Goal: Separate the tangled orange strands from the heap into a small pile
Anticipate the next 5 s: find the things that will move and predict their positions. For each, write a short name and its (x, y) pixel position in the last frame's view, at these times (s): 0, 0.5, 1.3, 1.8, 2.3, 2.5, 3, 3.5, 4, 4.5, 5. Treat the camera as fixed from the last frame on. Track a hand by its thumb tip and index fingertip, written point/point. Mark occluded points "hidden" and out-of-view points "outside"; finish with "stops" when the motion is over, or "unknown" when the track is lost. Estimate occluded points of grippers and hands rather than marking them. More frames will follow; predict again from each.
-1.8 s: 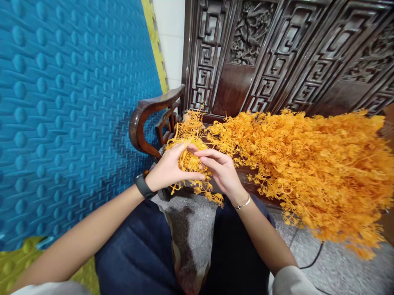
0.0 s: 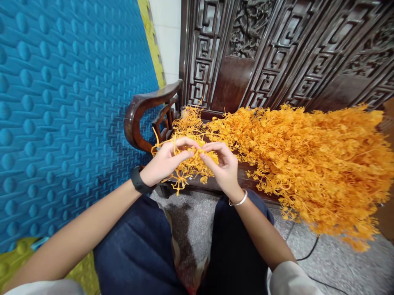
tangled orange plant sprig: (180, 166) (184, 168) (181, 170) (183, 178) (177, 171) (174, 170) (179, 168) (179, 162) (181, 163) (188, 170) (192, 166)
left hand: (195, 152)/(200, 150) (204, 163)/(201, 156) (202, 164)/(193, 174) (201, 170)/(189, 180) (196, 164)/(192, 171) (193, 163)/(191, 166) (197, 160)/(200, 157) (195, 159)/(185, 162) (196, 162)/(189, 157) (202, 159)/(199, 151) (206, 154)/(203, 144)
right hand: (203, 155)/(204, 154) (203, 156)/(206, 155) (203, 153)/(206, 155) (246, 126)/(242, 132) (230, 162)/(228, 162) (232, 163)/(228, 162) (234, 138)/(232, 138) (203, 155)/(201, 152) (201, 157)/(201, 151) (205, 152)/(205, 148) (211, 145)/(212, 148)

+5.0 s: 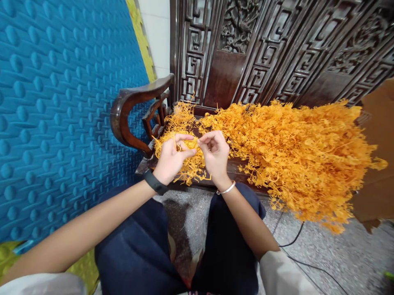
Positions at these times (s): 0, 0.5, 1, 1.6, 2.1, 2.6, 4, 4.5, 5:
tangled orange plant sprig: (183, 162) (179, 156) (177, 158) (176, 158) (177, 159) (179, 161) (178, 178) (170, 160) (170, 155)
left hand: (197, 150)/(195, 140) (190, 149)/(192, 140) (191, 152)/(196, 142) (194, 148)/(192, 147) (191, 146)/(190, 145) (183, 137)/(191, 142) (200, 168)/(192, 172) (188, 158)/(183, 150) (182, 159)/(183, 147)
right hand: (202, 141)/(203, 143) (195, 149)/(199, 143) (219, 137)/(218, 131) (227, 159)/(225, 158) (228, 168)/(227, 168) (201, 156)/(200, 151) (225, 133)/(224, 133) (219, 155)/(218, 153) (224, 155)/(223, 152)

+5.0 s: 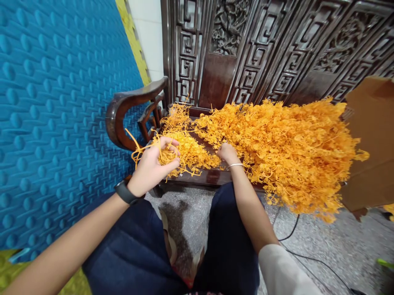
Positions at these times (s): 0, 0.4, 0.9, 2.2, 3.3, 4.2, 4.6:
tangled orange plant sprig: (165, 156) (165, 156) (172, 161) (177, 159) (169, 165) (158, 165) (148, 157)
left hand: (177, 159)/(178, 147) (180, 157)/(184, 139) (190, 166)/(182, 132) (190, 149)/(183, 159) (191, 155)/(187, 160) (165, 138)/(164, 145) (156, 134)/(156, 139)
right hand: (220, 154)/(218, 151) (210, 134)/(208, 133) (195, 154)/(185, 152) (197, 142)/(199, 143) (190, 144)/(193, 145) (217, 139)/(222, 141) (208, 150)/(210, 151)

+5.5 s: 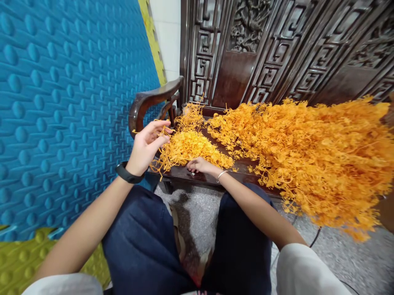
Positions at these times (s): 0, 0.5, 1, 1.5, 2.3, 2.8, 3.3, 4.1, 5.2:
tangled orange plant sprig: (160, 152) (163, 146) (192, 197) (211, 226) (216, 199) (215, 201) (213, 198) (187, 182) (175, 164)
left hand: (170, 137)/(171, 124) (173, 144)/(165, 111) (193, 183)/(205, 181) (225, 241)/(222, 243) (195, 191)/(193, 190) (151, 167)/(143, 173) unknown
right hand: (189, 168)/(187, 169) (188, 169)/(188, 169) (199, 147)/(176, 153) (204, 207)/(196, 199) (205, 170)/(207, 170) (204, 169)/(207, 169) (201, 169)/(206, 169) (203, 157)/(199, 152) (197, 170)/(193, 161)

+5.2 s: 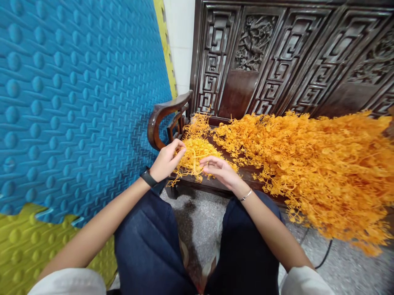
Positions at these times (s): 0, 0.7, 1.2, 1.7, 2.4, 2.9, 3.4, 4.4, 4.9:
tangled orange plant sprig: (185, 166) (191, 174) (179, 163) (188, 169) (199, 175) (192, 186) (190, 186) (192, 186) (195, 194)
left hand: (186, 149)/(185, 150) (203, 173)/(201, 156) (180, 141)/(176, 143) (188, 151)/(181, 143) (176, 134)/(179, 141) (205, 163)/(205, 156) (203, 163)/(201, 169) (206, 153)/(203, 161) (202, 161)/(197, 167)
right hand: (204, 171)/(200, 163) (215, 163)/(207, 152) (210, 169)/(201, 164) (208, 161)/(206, 163) (219, 159)/(220, 156) (196, 176)/(197, 176) (203, 166)/(204, 157) (211, 147)/(214, 149) (229, 151)/(235, 150)

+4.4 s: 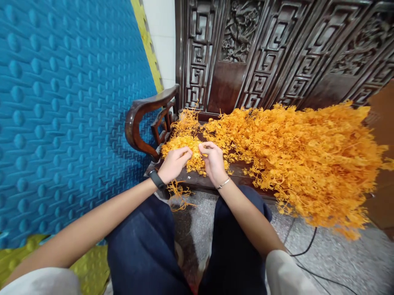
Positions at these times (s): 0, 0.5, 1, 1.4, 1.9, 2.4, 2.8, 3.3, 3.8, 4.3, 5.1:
tangled orange plant sprig: (179, 190) (182, 198) (171, 193) (174, 189) (174, 192) (173, 197) (172, 190) (183, 187) (181, 189) (179, 190) (176, 187)
left hand: (193, 153)/(190, 161) (188, 162)/(184, 169) (178, 162)/(180, 162) (188, 166)/(186, 159) (187, 161)/(184, 164) (180, 164)/(178, 170) (188, 165)/(184, 173) (191, 161)/(190, 159) (194, 164)/(190, 159) (192, 163)/(190, 161) (186, 161)/(184, 161)
right hand: (198, 146)/(202, 148) (219, 148)/(225, 147) (216, 154)/(218, 154) (194, 162)/(192, 160) (189, 157)/(192, 156) (236, 133)/(238, 136) (218, 155)/(220, 153) (195, 165)/(190, 158) (188, 169)/(192, 154) (188, 168)/(194, 158) (189, 167)/(191, 161)

